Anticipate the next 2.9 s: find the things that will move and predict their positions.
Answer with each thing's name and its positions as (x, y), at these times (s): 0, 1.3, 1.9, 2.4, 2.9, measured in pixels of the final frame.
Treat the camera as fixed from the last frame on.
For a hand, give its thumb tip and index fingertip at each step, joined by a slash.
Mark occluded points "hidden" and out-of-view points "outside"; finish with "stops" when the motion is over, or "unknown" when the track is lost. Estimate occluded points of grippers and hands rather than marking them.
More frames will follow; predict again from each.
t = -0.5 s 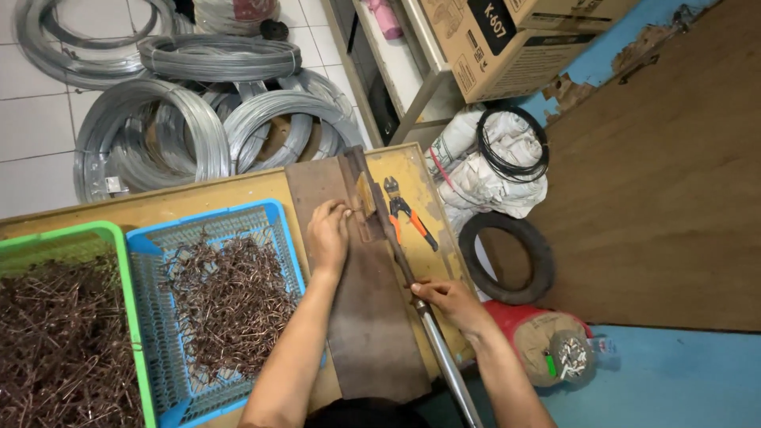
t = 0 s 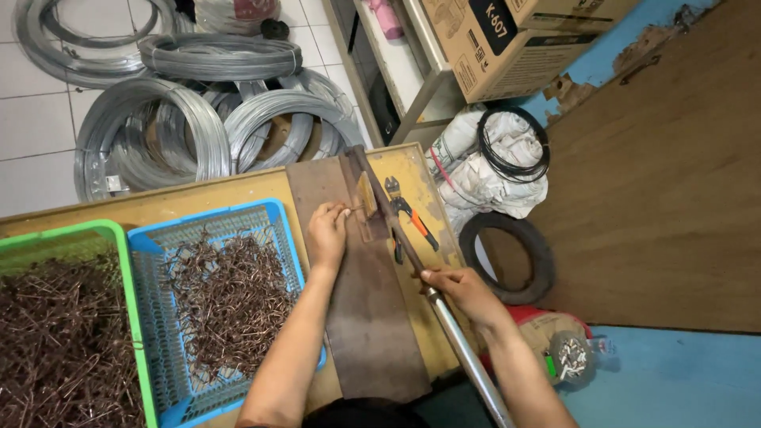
long metal press lever with chrome handle: (430, 289) (407, 304) (402, 291) (400, 285) (397, 281)
left hand: (348, 210)/(347, 209) (358, 204)/(357, 203) (360, 206)/(358, 206) (361, 206)/(360, 204) (363, 199)/(362, 205)
right hand: (415, 274)/(414, 281) (399, 294)/(396, 300) (404, 271)/(384, 313) (396, 269)/(398, 319) (397, 271)/(402, 313)

